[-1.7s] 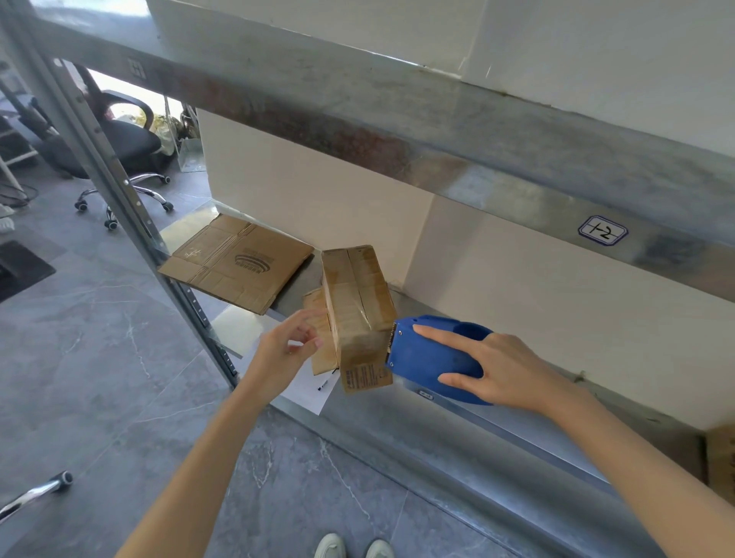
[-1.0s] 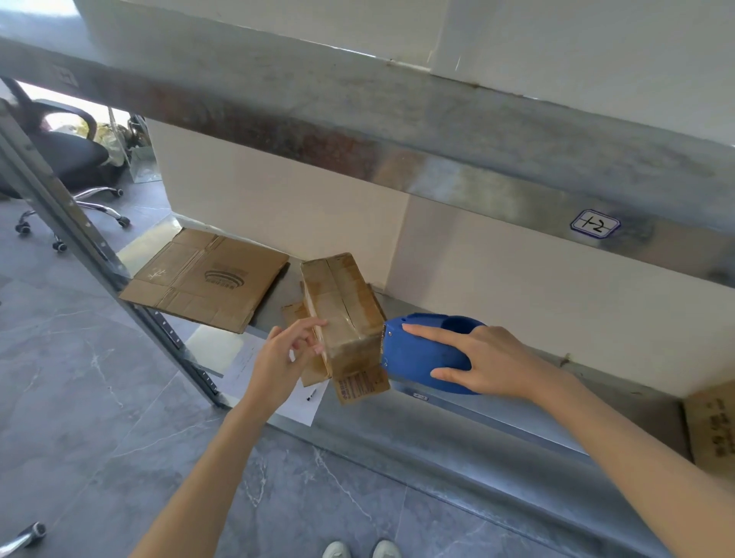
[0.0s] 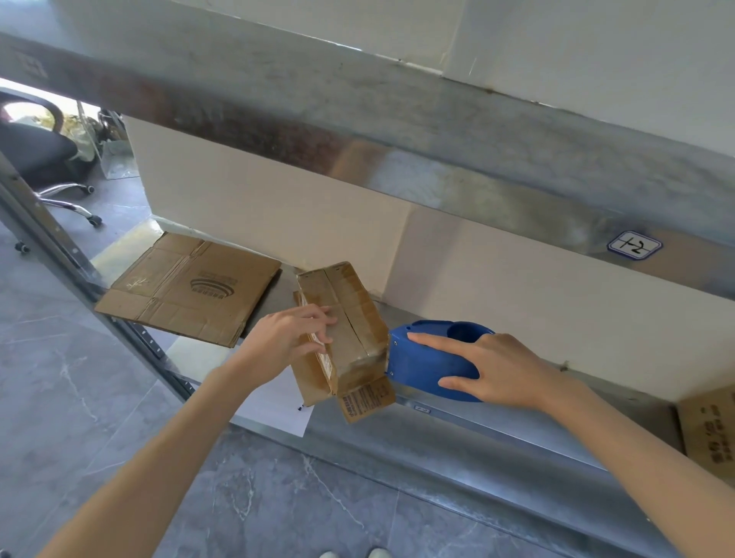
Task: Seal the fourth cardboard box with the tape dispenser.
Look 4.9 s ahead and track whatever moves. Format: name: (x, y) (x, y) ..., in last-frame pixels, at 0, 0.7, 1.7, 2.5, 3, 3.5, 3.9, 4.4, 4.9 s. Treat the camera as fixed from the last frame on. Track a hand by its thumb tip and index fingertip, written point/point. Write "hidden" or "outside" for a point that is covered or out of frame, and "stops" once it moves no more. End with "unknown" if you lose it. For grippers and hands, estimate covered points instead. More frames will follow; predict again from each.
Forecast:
blue tape dispenser: (440, 359) (442, 361) (468, 348) (434, 340) (456, 343) (455, 345) (472, 342) stops
left hand: (327, 349)/(320, 347) (364, 388)/(355, 323) (350, 378)/(354, 335) (350, 376)/(356, 332) (350, 375)/(352, 337) (357, 375)/(348, 338) (357, 371)/(346, 340) (342, 361)/(348, 336) (331, 364)/(340, 331)
right hand: (438, 372)/(418, 324) (436, 371)/(417, 325) (456, 359)/(436, 316) (412, 353)/(397, 310) (441, 357)/(448, 317) (435, 349)/(440, 309) (367, 367)/(361, 330) (368, 355)/(361, 333) (376, 350)/(361, 334)

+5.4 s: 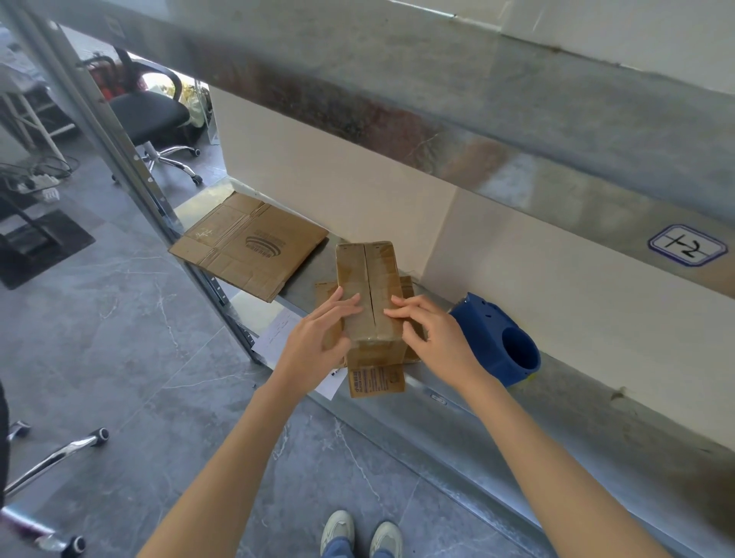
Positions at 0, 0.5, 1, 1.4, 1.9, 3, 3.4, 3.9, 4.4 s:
left hand: (340, 335)/(363, 308) (337, 332)/(362, 310) (351, 329)/(366, 308) (372, 341)/(363, 306) (359, 359)/(364, 306) (368, 346)/(363, 307) (363, 347)/(364, 305) (344, 302)/(348, 240) (346, 311)/(336, 266)
right hand: (403, 322)/(385, 310) (403, 320)/(385, 309) (383, 332)/(383, 310) (383, 338)/(386, 309) (393, 361)/(386, 309) (390, 351)/(385, 311) (406, 340)/(388, 309) (427, 320)/(401, 297) (364, 315)/(424, 278)

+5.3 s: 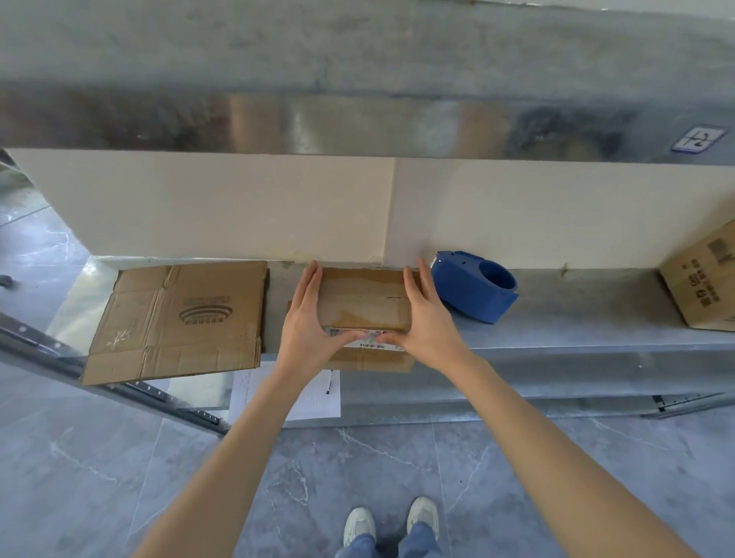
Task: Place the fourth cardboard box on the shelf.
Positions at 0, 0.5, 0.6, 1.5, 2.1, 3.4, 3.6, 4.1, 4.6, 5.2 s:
small cardboard box with white shipping label: (364, 311) (362, 309) (363, 309) (369, 311) (371, 302) (461, 242) (547, 233) (692, 267) (646, 273) (688, 269)
left hand: (370, 329)/(318, 264) (370, 329)/(313, 262) (370, 330)/(313, 262) (341, 341)/(308, 283) (331, 342)/(315, 306) (439, 299)/(388, 206) (519, 272)/(490, 194) (684, 280)/(650, 231) (641, 280)/(606, 243) (667, 289)/(633, 248)
right hand: (369, 336)/(407, 262) (366, 333)/(409, 261) (366, 334)/(409, 262) (395, 341)/(438, 281) (419, 323)/(432, 312) (495, 299)/(541, 224) (588, 281)/(630, 227) outside (701, 283)/(716, 252) outside

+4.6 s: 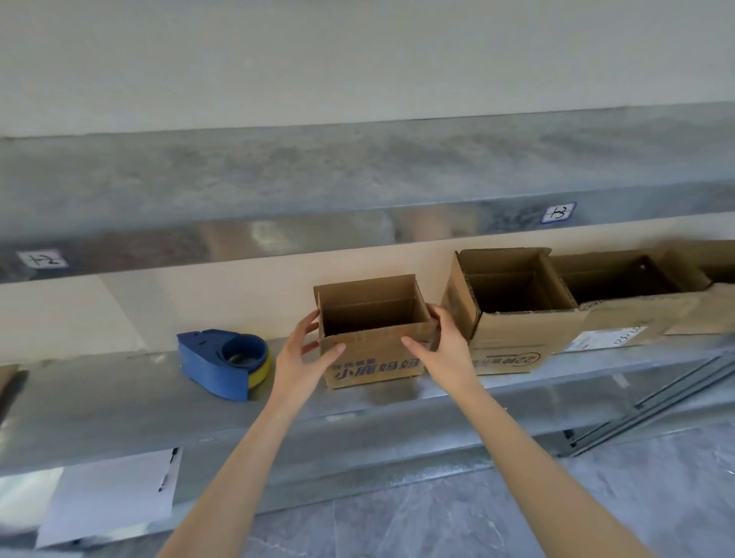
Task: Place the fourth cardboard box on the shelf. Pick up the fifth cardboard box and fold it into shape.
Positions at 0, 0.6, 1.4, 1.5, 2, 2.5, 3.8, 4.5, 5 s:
small cardboard box with white shipping label: (373, 331) (395, 324) (376, 327) stops
cardboard box with curved logo: (7, 385) (7, 385) (7, 385) (7, 385) outside outside outside outside outside
left hand: (343, 343)/(317, 309) (366, 349)/(342, 311) outside outside outside outside outside outside outside
right hand: (402, 338)/(426, 304) (404, 310)/(412, 270) (123, 355)/(131, 310) (74, 367)/(85, 322) outside outside (32, 401)/(63, 347) (9, 382)/(57, 324) (17, 379)/(37, 345)

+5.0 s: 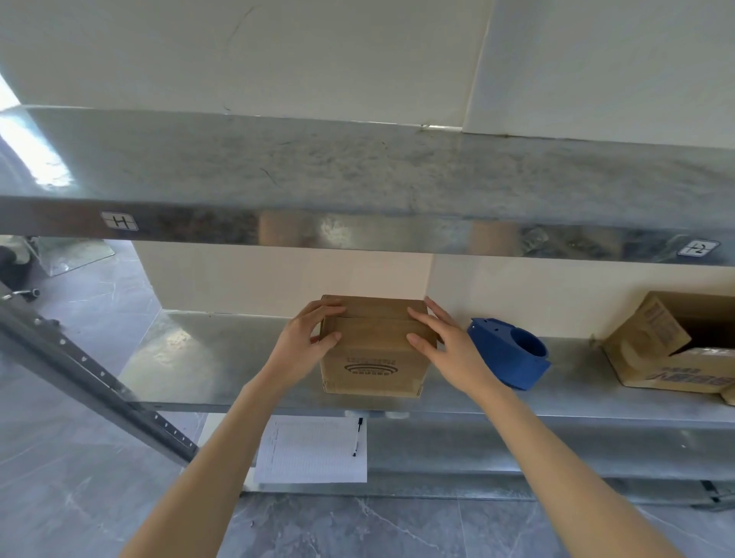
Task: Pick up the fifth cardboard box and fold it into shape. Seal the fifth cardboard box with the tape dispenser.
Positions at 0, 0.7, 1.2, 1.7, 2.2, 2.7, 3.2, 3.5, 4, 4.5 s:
blue tape dispenser: (510, 352) (510, 352) (510, 352) (510, 352) (510, 352) (510, 352) (491, 353) (461, 359) (458, 360) (471, 333)
cardboard box with curved logo: (374, 345) (376, 345) (361, 352) (354, 356) (373, 360) stops
left hand: (337, 331)/(345, 309) (341, 330)/(347, 312) (326, 338)/(330, 317) (318, 349)/(322, 326) (337, 354)/(343, 333) (345, 352)/(343, 333) (345, 352)/(343, 333) (344, 352)/(342, 332) (334, 349)/(341, 329) (333, 351)/(340, 332)
right hand: (408, 336)/(407, 309) (411, 328)/(408, 302) (394, 335)/(392, 310) (385, 346)/(383, 320) (407, 348)/(406, 324) (444, 337)/(450, 316) (481, 357)/(486, 330) (448, 364)/(448, 332) (452, 368)/(446, 327) (466, 337)/(470, 297)

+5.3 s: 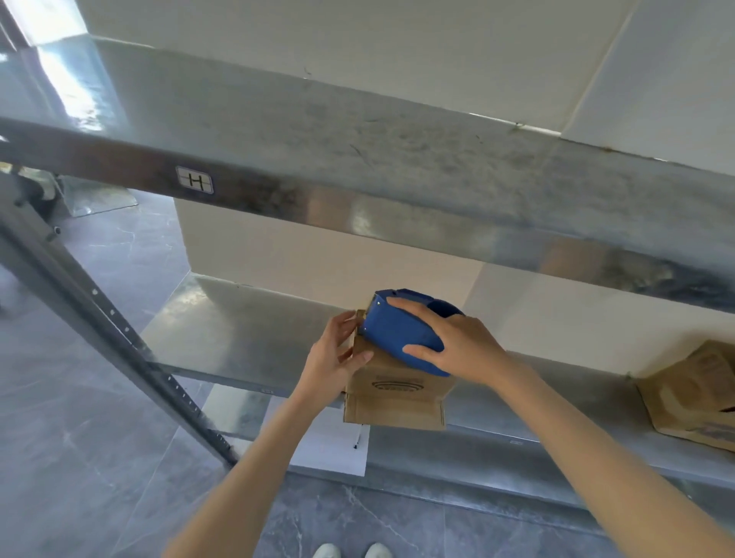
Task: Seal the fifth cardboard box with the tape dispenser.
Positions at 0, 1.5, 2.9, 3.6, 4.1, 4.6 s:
blue tape dispenser: (410, 330) (439, 335) (466, 345) (468, 340) (465, 336) (464, 335)
left hand: (371, 351)/(357, 314) (343, 313)/(348, 309) (354, 345)/(342, 320) (339, 325)/(341, 326) (345, 335)/(346, 338) (349, 333)/(340, 335)
right hand: (403, 347)/(396, 295) (427, 355)/(413, 303) (435, 334)/(415, 312) stops

